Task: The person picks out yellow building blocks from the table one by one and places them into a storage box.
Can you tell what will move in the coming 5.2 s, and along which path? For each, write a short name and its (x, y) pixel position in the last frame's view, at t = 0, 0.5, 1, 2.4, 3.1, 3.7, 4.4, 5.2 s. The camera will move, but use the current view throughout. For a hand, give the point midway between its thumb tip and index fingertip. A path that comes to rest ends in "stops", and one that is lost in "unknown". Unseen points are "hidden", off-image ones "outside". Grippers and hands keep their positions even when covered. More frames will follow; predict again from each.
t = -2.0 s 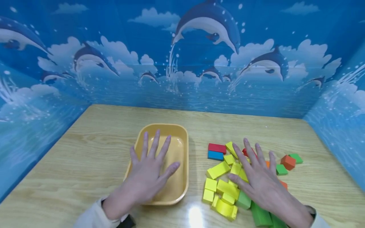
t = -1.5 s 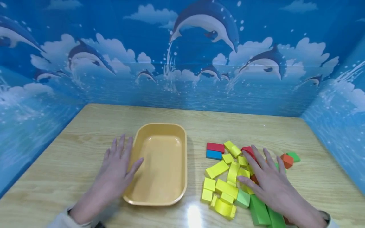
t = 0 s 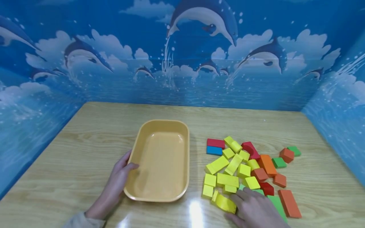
tan plastic storage box: (159, 161) (159, 161) (158, 161) (159, 160) (160, 162) (163, 162) (162, 162) (167, 164)
yellow arch block: (224, 202) (225, 200) (225, 184) (169, 172) (170, 186) (180, 187) stops
left hand: (136, 157) (133, 155) (134, 155) (134, 156) (136, 156) (137, 156) (138, 158) (141, 164)
right hand: (228, 213) (227, 210) (225, 192) (177, 175) (177, 179) (232, 189) (229, 187) (228, 181)

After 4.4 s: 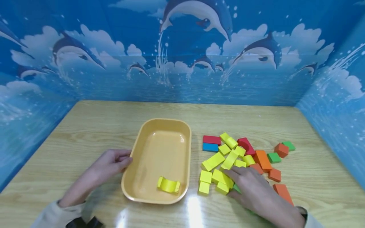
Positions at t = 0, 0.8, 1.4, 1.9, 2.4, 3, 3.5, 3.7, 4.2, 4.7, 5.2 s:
yellow rectangular block: (223, 179) (222, 175) (211, 163) (179, 167) (146, 193) (150, 192) stops
small yellow block: (222, 188) (222, 188) (222, 188) (222, 188) (222, 188) (222, 188) (222, 188) (221, 186) (220, 186) (203, 179) (187, 173)
right hand: (225, 184) (224, 178) (213, 166) (181, 170) (151, 194) (167, 179) (217, 185) (219, 185) (222, 188) (196, 168) (174, 164)

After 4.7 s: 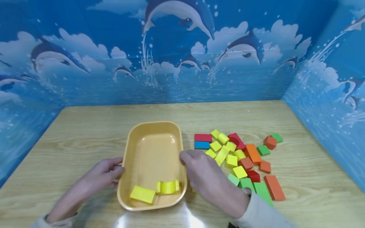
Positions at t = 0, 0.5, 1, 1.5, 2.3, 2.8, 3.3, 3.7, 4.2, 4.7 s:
small yellow block: (194, 178) (178, 173) (162, 169) stops
yellow arch block: (222, 155) (222, 155) (222, 155) (222, 155) (222, 155) (205, 156) (173, 162) stops
right hand: (186, 167) (165, 164) (163, 163) (212, 148) (218, 155) (200, 158) (167, 166) (167, 165) (168, 168) (195, 154)

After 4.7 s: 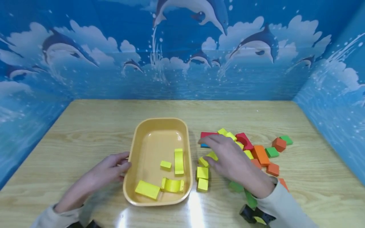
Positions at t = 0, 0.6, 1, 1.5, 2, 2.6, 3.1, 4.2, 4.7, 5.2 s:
yellow cylinder block: (248, 155) hidden hidden hidden hidden (223, 152) (227, 155) (147, 173) (148, 179) (153, 180)
right hand: (201, 153) (235, 160) (235, 161) (228, 165) (226, 165) (217, 157) (217, 159) (147, 183) (150, 182) (210, 165)

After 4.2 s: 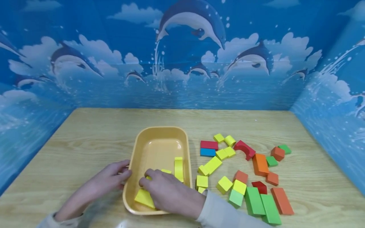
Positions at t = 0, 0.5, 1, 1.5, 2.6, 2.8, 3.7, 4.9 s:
yellow cylinder block: (148, 179) (149, 186) (154, 187) stops
yellow cube block: (240, 187) (240, 187) (239, 187) (238, 187) (234, 186) (231, 184) (211, 175) (166, 179)
right hand: (147, 190) (150, 189) (210, 172) (242, 186) (233, 189) (232, 188) (210, 181) (175, 185)

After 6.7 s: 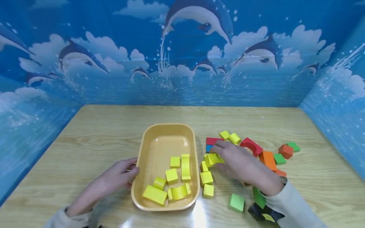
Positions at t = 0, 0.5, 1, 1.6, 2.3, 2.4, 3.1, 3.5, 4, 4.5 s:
yellow cube block: (212, 160) (199, 152) (166, 161) (158, 167) (160, 169) stops
right hand: (211, 162) (196, 154) (167, 168) (158, 173) (202, 165) (206, 171) (204, 178) (203, 176) (201, 175) (201, 172)

